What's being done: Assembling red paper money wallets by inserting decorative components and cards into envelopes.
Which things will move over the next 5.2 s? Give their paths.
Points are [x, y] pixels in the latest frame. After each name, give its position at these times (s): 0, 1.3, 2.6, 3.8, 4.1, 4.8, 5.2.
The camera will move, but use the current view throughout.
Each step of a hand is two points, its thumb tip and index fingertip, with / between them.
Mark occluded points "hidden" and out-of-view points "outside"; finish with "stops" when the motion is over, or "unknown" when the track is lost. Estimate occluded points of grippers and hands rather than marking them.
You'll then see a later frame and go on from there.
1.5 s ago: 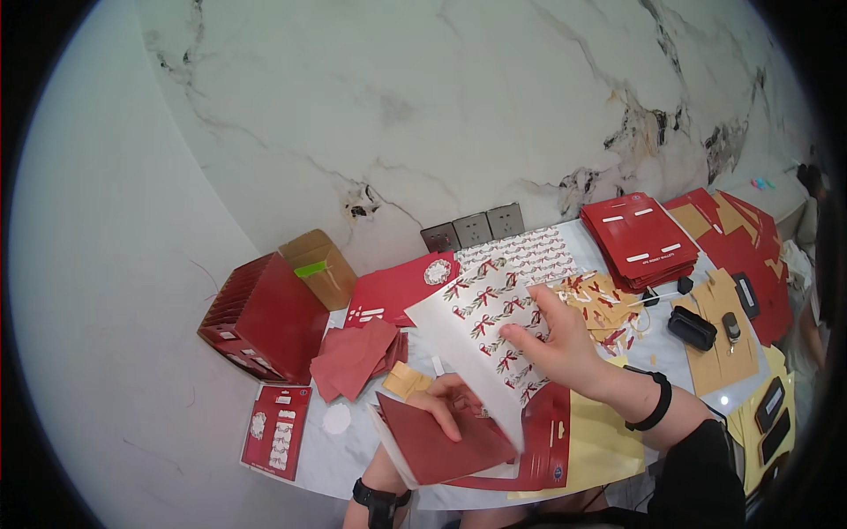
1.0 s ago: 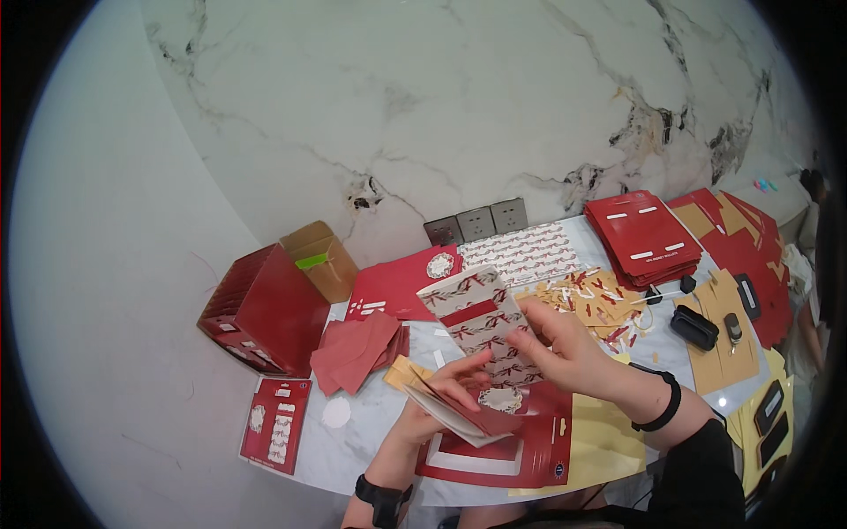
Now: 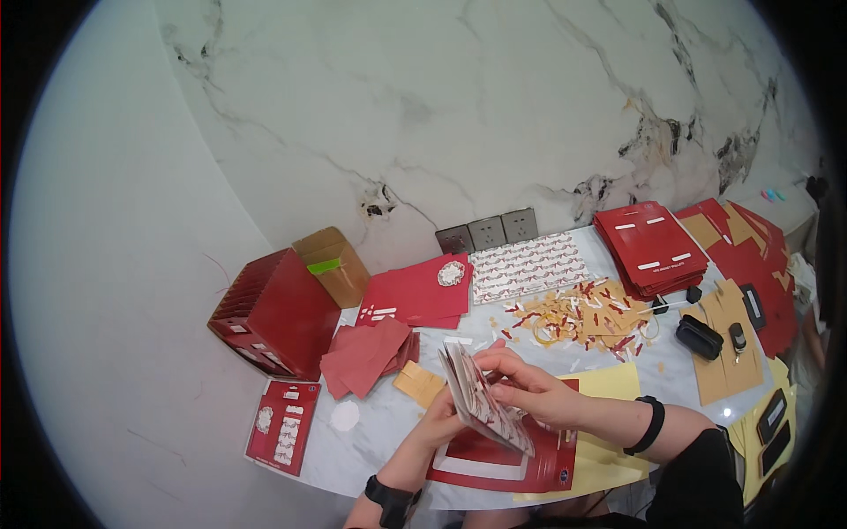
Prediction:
white bow-patterned cards: [490, 401] [483, 338] [500, 369] [485, 355] [484, 366] [492, 361] [545, 346]
left hand: [487, 406]/[486, 350] [473, 363]/[463, 344] [479, 387]/[477, 368] [455, 375]/[439, 329] [460, 376]/[450, 337] [468, 392]/[453, 339] [485, 424]/[482, 351]
right hand: [496, 390]/[473, 370] [515, 353]/[509, 329] [532, 345]/[525, 330] [531, 328]/[518, 293] [529, 388]/[510, 323] [533, 343]/[522, 312] [596, 329]/[582, 298]

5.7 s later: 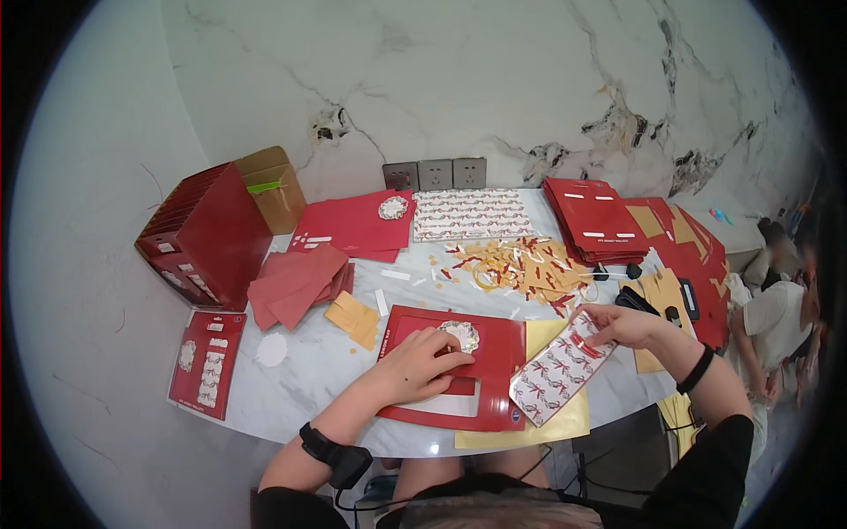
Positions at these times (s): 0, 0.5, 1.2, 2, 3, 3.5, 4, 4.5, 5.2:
white bow-patterned cards: [561, 366] [534, 356] [527, 367] [513, 365] [447, 395] [451, 397] [446, 401] stops
red windowed packaging sleeve: [454, 369] [455, 370] [452, 366] [442, 370] [447, 365] [446, 366] [443, 367] [437, 366] [435, 368]
left hand: [446, 381]/[470, 359] [457, 381]/[476, 361] [454, 378]/[477, 356] [433, 386]/[456, 363] [430, 384]/[450, 376] [433, 393]/[450, 382] [437, 394]/[452, 379] [436, 391]/[449, 378] [444, 404]/[456, 385]
right hand: [586, 345]/[568, 325] [546, 339]/[530, 325] [549, 353]/[536, 334] [532, 354]/[524, 338] [499, 369]/[490, 362] [498, 373]/[491, 368] [493, 373]/[490, 371] [483, 378]/[495, 369] [481, 389]/[495, 354]

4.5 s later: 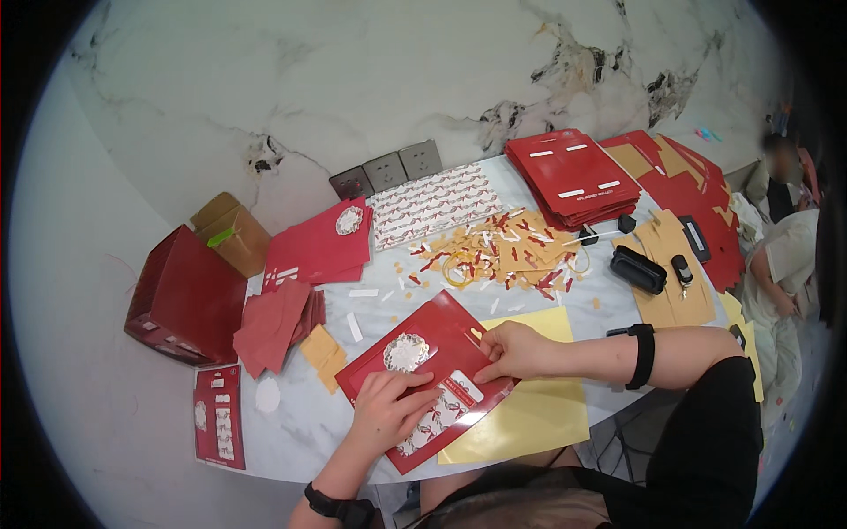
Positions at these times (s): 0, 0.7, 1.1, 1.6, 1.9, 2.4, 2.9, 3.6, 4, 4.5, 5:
white bow-patterned cards: [435, 417] [435, 418] [439, 409] [423, 417] [432, 413] [447, 404] [457, 368] hidden hidden hidden hidden
red windowed packaging sleeve: [423, 381] [422, 384] [420, 383] [424, 383] [427, 382] [410, 367] [398, 351] [424, 389] [406, 377] [419, 387] [417, 387]
left hand: [428, 407]/[438, 393] [438, 420]/[445, 399] [437, 429]/[445, 398] [396, 389]/[393, 358] [390, 373]/[369, 335] [353, 342]/[349, 303] [354, 379]/[300, 366] [393, 418]/[330, 420] [393, 423]/[343, 420] [409, 433]/[374, 424] [408, 427]/[361, 425]
right hand: [476, 383]/[489, 369] [476, 395]/[486, 352] [474, 402]/[480, 337] [469, 404]/[479, 337] [476, 383]/[480, 329] [473, 336]/[484, 316] [467, 340]/[468, 314] [495, 415]/[486, 385] [479, 381]/[454, 348] [490, 378]/[490, 365] [501, 376]/[490, 362]

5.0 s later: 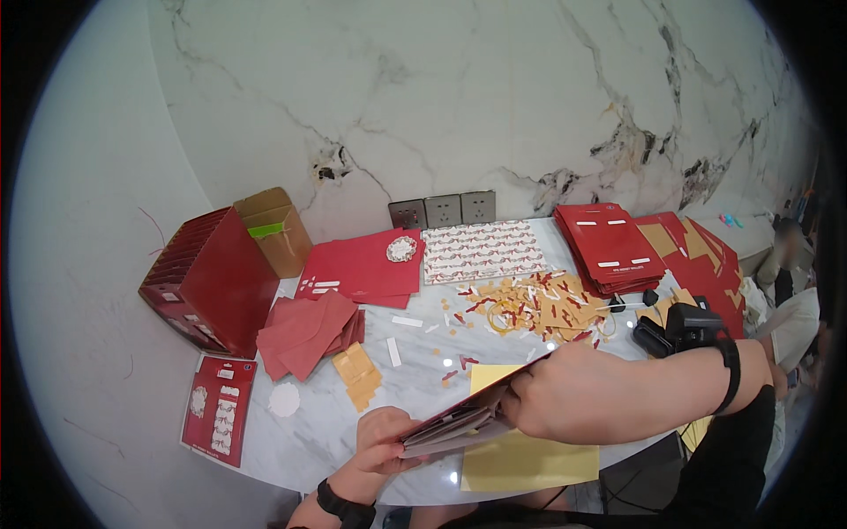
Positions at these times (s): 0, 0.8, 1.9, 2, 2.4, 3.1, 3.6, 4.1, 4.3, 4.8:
white bow-patterned cards: hidden [504, 378] [460, 385] [459, 387] [456, 392] [459, 397] [449, 382] [391, 349] [391, 337] [486, 342]
red windowed packaging sleeve: [466, 415] [449, 344] [466, 339] [465, 343] [465, 347] [462, 348] [451, 332] [380, 298] [373, 294] [428, 330]
left hand: [442, 452]/[401, 445] [348, 363]/[321, 325] [377, 351]/[399, 339] [379, 352]/[401, 339] [376, 356]/[397, 344] [383, 364]/[392, 344] [413, 370]/[383, 336] [345, 353]/[323, 331] [333, 357]/[331, 332] [357, 361]/[333, 342]
right hand: [548, 412]/[539, 399] [525, 332]/[493, 313] [541, 370]/[517, 357] [540, 371]/[516, 358] [534, 376]/[516, 370] [537, 374]/[517, 373] [529, 341]/[505, 346] [483, 322]/[503, 264] [458, 319]/[477, 274] [505, 309]/[508, 288]

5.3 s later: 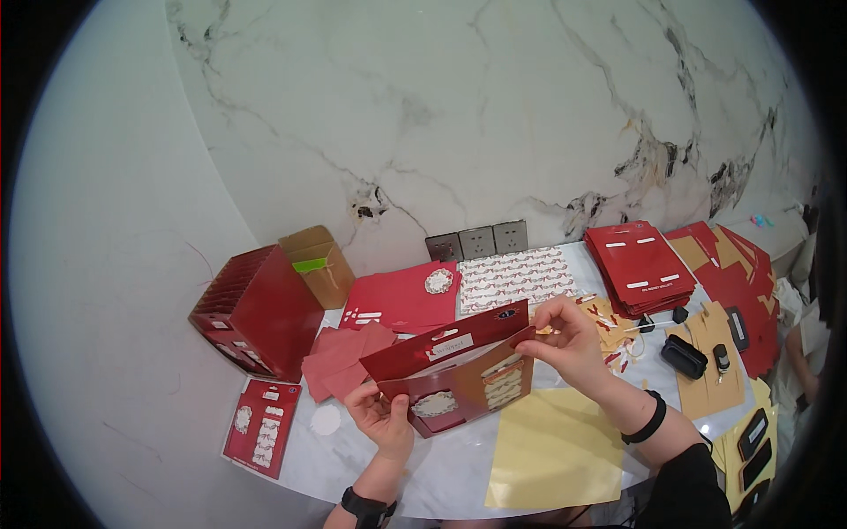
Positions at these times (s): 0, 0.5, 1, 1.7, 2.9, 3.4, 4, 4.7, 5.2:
left hand: [404, 397]/[369, 388] [398, 418]/[367, 405] [392, 432]/[373, 417] [364, 393]/[358, 393] [452, 384]/[440, 362] [432, 386]/[405, 368] [435, 388]/[397, 363] [409, 382]/[407, 385] [416, 386]/[408, 378]
right hand: [523, 347]/[537, 326] [533, 376]/[547, 362] [531, 356]/[536, 343] [522, 367]/[521, 347] [520, 364]/[511, 351] [525, 364]/[518, 352] [527, 360]/[524, 343] [474, 397]/[450, 383] [466, 398]/[456, 375]

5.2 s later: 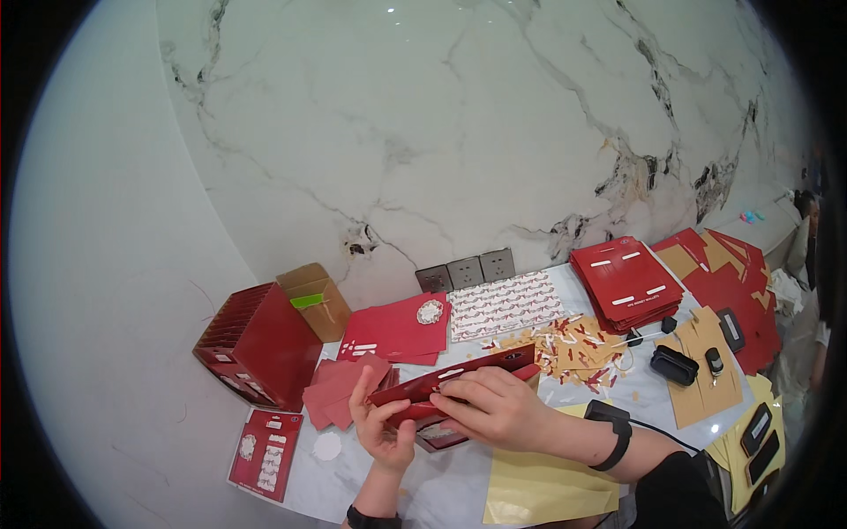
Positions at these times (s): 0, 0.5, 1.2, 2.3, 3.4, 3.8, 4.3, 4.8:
left hand: [405, 410]/[397, 403] [426, 423]/[409, 415] [394, 426]/[373, 418] [396, 421]/[359, 401] [443, 432]/[416, 425] [451, 429]/[413, 414] [431, 421]/[395, 410] [417, 421]/[383, 408]
right hand: [452, 420]/[440, 399] [463, 418]/[453, 400] [456, 421]/[450, 403] [464, 430]/[453, 419] [475, 421]/[460, 404] [469, 415]/[455, 397] [506, 380]/[500, 369] [506, 378]/[502, 374]

